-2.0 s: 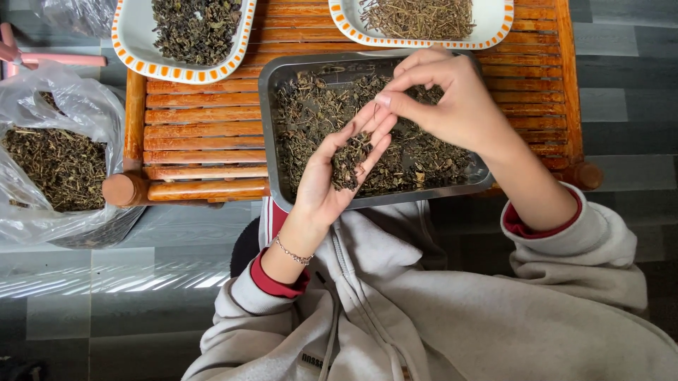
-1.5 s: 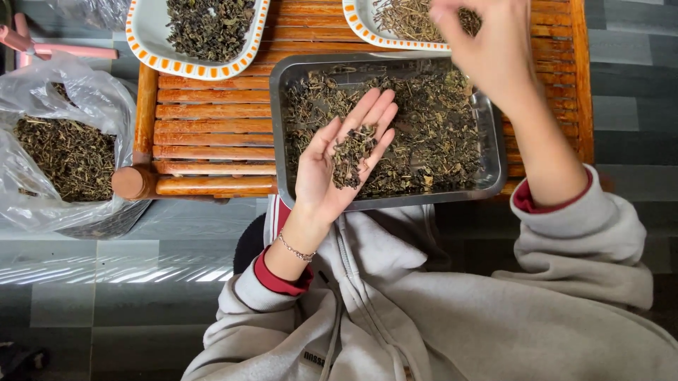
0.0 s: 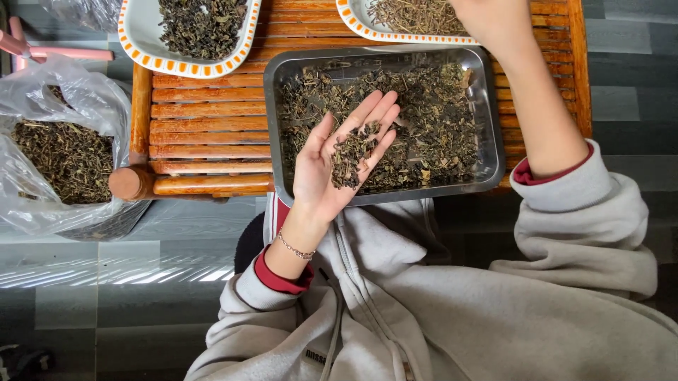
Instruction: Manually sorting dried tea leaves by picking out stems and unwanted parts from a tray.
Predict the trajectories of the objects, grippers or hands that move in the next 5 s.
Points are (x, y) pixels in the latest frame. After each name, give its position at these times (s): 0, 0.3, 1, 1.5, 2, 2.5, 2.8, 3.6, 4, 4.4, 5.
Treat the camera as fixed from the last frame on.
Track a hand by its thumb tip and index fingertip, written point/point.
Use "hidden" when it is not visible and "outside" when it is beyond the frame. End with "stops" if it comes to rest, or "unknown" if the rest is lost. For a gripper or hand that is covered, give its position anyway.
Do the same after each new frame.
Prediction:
handful of dried tea leaves: (352, 155) (352, 153) (355, 158) (350, 158) (348, 166) (350, 170) (350, 171) (353, 168) (353, 170) (353, 178) (357, 164)
left hand: (332, 114)/(379, 94) (331, 112)/(379, 95) (336, 116)/(382, 99) (335, 115)/(380, 98) (323, 118)/(364, 125) (341, 122)/(360, 128) (341, 122)/(361, 126) (350, 123)/(374, 115) (345, 121)/(374, 119) (348, 123)/(366, 111) (362, 128)/(385, 111)

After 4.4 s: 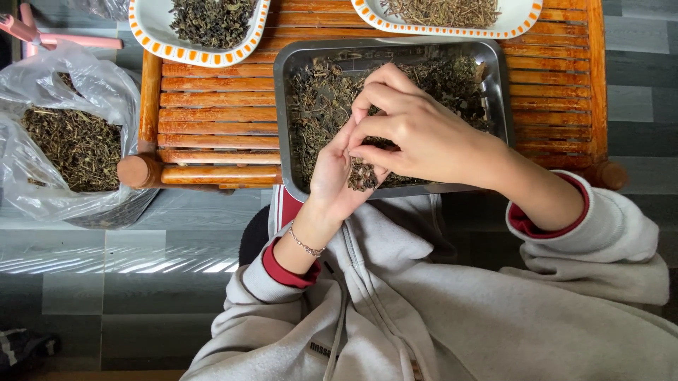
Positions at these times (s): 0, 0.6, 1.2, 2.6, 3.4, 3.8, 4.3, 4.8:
handful of dried tea leaves: (361, 171) (366, 158) (371, 156) (340, 161) (349, 157) (391, 131) (441, 138) (442, 156)
left hand: (358, 116)/(377, 104) (372, 122)/(395, 105) (374, 125)/(397, 104) (336, 134)/(363, 104) (349, 136)/(376, 105) (392, 101)/(423, 63) (434, 104)/(463, 59) (422, 121)/(443, 76)
right hand: (349, 155)/(360, 146) (389, 124)/(391, 117) (486, 142)/(483, 147) outside (579, 0)/outside (511, 129)/(513, 90) (527, 149)/(551, 82) (545, 142)/(560, 69)

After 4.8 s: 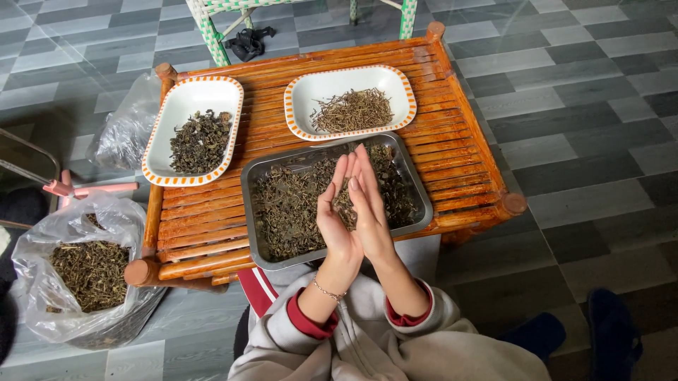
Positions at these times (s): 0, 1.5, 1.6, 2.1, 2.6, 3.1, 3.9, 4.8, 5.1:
handful of dried tea leaves: (345, 205) (323, 203) (330, 205) (331, 186) (316, 187) (309, 195) (308, 196) (299, 196) (299, 197)
left hand: (336, 187)/(344, 158) (319, 192)/(329, 165) (318, 192)/(330, 165) (315, 168)/(326, 136) (296, 169)/(306, 141) (286, 174)/(302, 147) (289, 179)/(302, 150) (282, 178)/(296, 150) (282, 177)/(296, 149)
right hand: (380, 180)/(380, 140) (348, 186)/(323, 146) (349, 191)/(323, 151) (414, 191)/(377, 149) (340, 175)/(333, 169) (309, 185)/(306, 183) (308, 184)/(303, 181) (347, 92)/(362, 99) (331, 112)/(323, 114)

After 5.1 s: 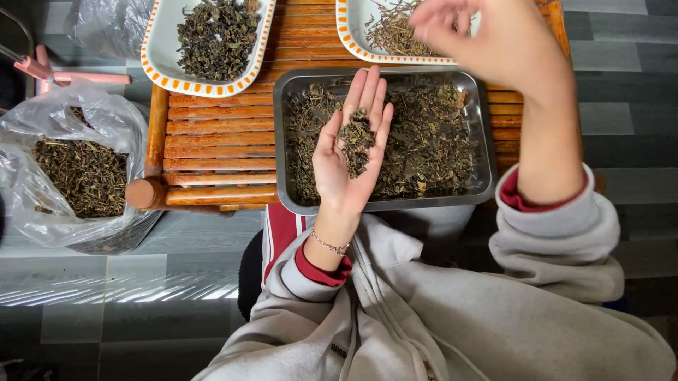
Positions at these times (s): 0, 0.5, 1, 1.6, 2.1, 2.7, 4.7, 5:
handful of dried tea leaves: (356, 143) (368, 155) (376, 158) (374, 163) (375, 151) (370, 149) (368, 147) (362, 142)
left hand: (340, 112)/(362, 74) (358, 112)/(384, 78) (353, 117)/(381, 105) (359, 122)/(377, 112) (368, 115)/(396, 87) (361, 114)/(388, 82) (356, 114)/(383, 82) (345, 111)/(371, 75)
right hand: (427, 25)/(414, 26) (379, 135)/(373, 135) (374, 140)/(371, 132) (377, 139)/(381, 140) (402, 34)/(399, 35) (431, 99)/(414, 93) (408, 65)/(406, 69) (421, 36)/(414, 19)

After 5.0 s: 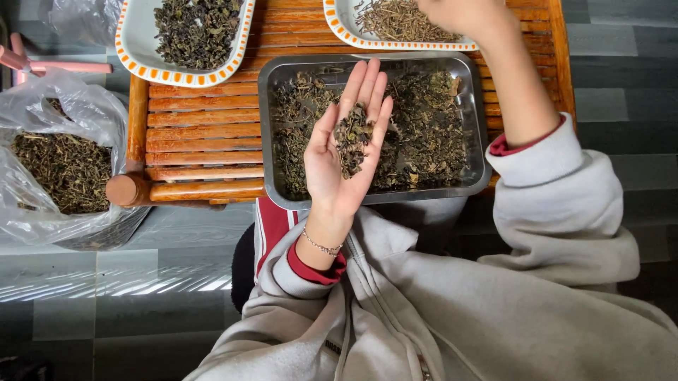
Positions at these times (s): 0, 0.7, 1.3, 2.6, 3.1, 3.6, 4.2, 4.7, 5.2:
left hand: (334, 106)/(361, 67) (339, 108)/(368, 70) (347, 109)/(371, 70) (342, 110)/(366, 70) (324, 104)/(352, 64) (312, 104)/(349, 63) (321, 106)/(355, 65) (325, 108)/(357, 65) (327, 104)/(358, 69)
right hand: (414, 24)/(406, 5) (373, 131)/(366, 131) (373, 124)/(370, 124) unknown

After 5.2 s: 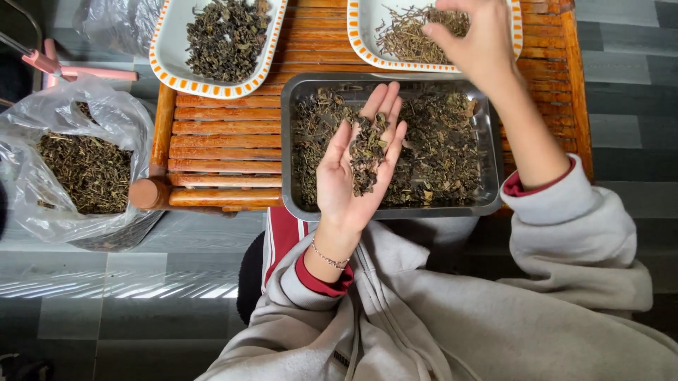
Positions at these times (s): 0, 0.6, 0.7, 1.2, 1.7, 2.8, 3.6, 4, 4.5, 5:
handful of dried tea leaves: (367, 151) (370, 172) (371, 174) (382, 179) (389, 166) (382, 166) (392, 177) (391, 178) (380, 181) (377, 176)
left hand: (348, 121)/(380, 88) (353, 123)/(380, 113) (356, 123)/(381, 113) (373, 117)/(389, 120) (379, 115)/(414, 102) (377, 136)/(419, 107) (390, 147)/(434, 121) (389, 147)/(431, 123) (377, 150)/(420, 123) (375, 147)/(418, 120)

